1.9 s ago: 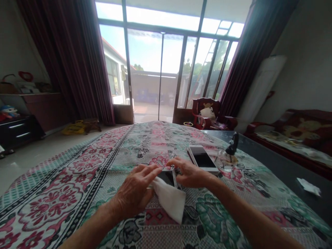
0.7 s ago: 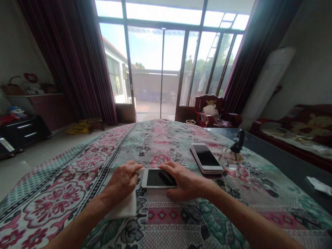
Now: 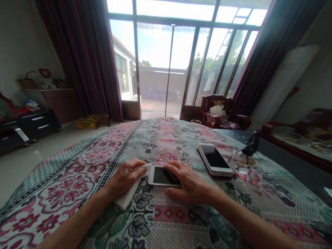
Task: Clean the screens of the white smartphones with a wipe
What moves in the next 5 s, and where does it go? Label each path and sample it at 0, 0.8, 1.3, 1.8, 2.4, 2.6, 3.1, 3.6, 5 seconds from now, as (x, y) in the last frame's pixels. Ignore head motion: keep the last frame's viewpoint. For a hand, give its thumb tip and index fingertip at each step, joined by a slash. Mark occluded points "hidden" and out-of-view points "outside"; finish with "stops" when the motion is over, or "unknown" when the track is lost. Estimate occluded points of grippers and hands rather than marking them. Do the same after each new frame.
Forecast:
white wipe: (129, 194) (129, 195) (125, 200) (128, 189) (128, 184) (136, 185) (132, 184) stops
left hand: (146, 168)/(149, 168) (149, 169)/(151, 170) (151, 172)/(149, 179) (153, 165)/(148, 174) (152, 164)/(149, 170) (158, 165)/(156, 169) (155, 166)/(154, 171) (154, 167)/(154, 171) (154, 169)/(154, 174)
right hand: (170, 193)/(163, 168) (170, 194)/(166, 170) (170, 193)/(166, 171) (169, 192)/(167, 172) (169, 193)/(167, 171) (168, 193)/(167, 173) (168, 194)/(166, 172) (168, 195)/(166, 173) (179, 195)/(172, 172)

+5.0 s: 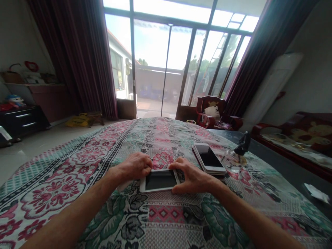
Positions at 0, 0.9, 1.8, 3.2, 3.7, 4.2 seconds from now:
white wipe: (124, 185) (133, 181) (139, 181) (119, 189) hidden hidden
left hand: (150, 168)/(150, 173) (157, 168)/(158, 172) (158, 167)/(161, 171) (147, 169)/(144, 174) (171, 167)/(168, 171) unknown

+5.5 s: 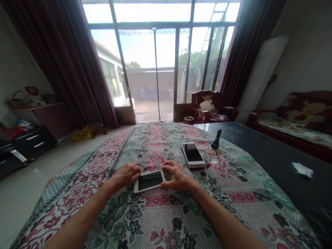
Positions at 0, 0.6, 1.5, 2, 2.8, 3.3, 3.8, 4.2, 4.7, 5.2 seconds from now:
white smartphone: (150, 181) (151, 180) (152, 176) (153, 174) (154, 174) stops
white wipe: (119, 192) (122, 190) (127, 186) (129, 183) (125, 201) (129, 192) (127, 194) (130, 189) (128, 195) (131, 195)
left hand: (139, 173)/(140, 177) (146, 170)/(146, 174) (143, 167)/(144, 171) (142, 164)/(144, 167) (137, 176)/(138, 180) (139, 169)/(139, 173) (138, 171)/(139, 175) (140, 167)/(141, 170) (138, 172)/(139, 177) (140, 170)/(141, 175)
right hand: (162, 188)/(161, 171) (160, 189)/(157, 170) (162, 184)/(160, 169) (163, 183)/(160, 169) (164, 182)/(162, 170) (164, 181)/(164, 172) (164, 182)/(164, 173) (164, 182)/(164, 173) (163, 181)/(164, 173) (156, 185)/(163, 176)

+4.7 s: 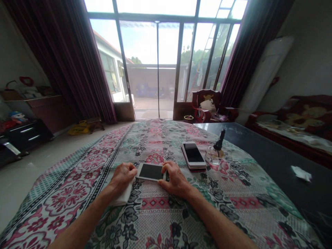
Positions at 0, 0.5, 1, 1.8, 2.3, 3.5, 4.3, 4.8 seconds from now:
white smartphone: (151, 172) (151, 171) (149, 174) (152, 182) (148, 181) (148, 180) stops
white wipe: (123, 196) (127, 196) (125, 189) (129, 188) (129, 190) (126, 190) (127, 188) (131, 181)
left hand: (135, 172)/(135, 176) (137, 169)/(138, 174) (135, 164)/(136, 169) (139, 165)/(140, 169) (139, 168)/(142, 172) (141, 166)/(141, 172) (140, 168)/(141, 172) (141, 165)/(142, 166)
right hand: (162, 182)/(163, 174) (154, 186)/(161, 177) (155, 194)/(145, 160) (159, 204)/(147, 164) (151, 203)/(147, 163) (150, 201)/(149, 161) (150, 201)/(148, 161) (148, 199)/(148, 161)

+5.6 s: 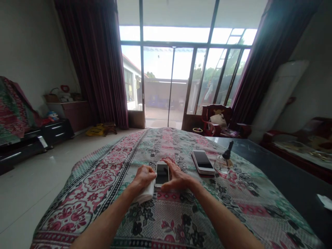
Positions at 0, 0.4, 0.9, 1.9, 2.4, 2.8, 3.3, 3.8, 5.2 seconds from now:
white wipe: (146, 193) (147, 197) (148, 189) (149, 176) (143, 207) (147, 185) (144, 183) (145, 181) (147, 180)

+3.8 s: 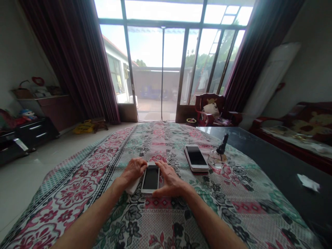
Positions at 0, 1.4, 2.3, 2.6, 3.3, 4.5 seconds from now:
white wipe: (133, 186) (135, 185) (135, 192) (139, 188) (137, 190) (135, 196)
left hand: (146, 165)/(148, 168) (149, 164)/(148, 171) (155, 173)/(152, 178) (157, 164)/(157, 170) (151, 164)/(152, 169) (154, 179)/(153, 186)

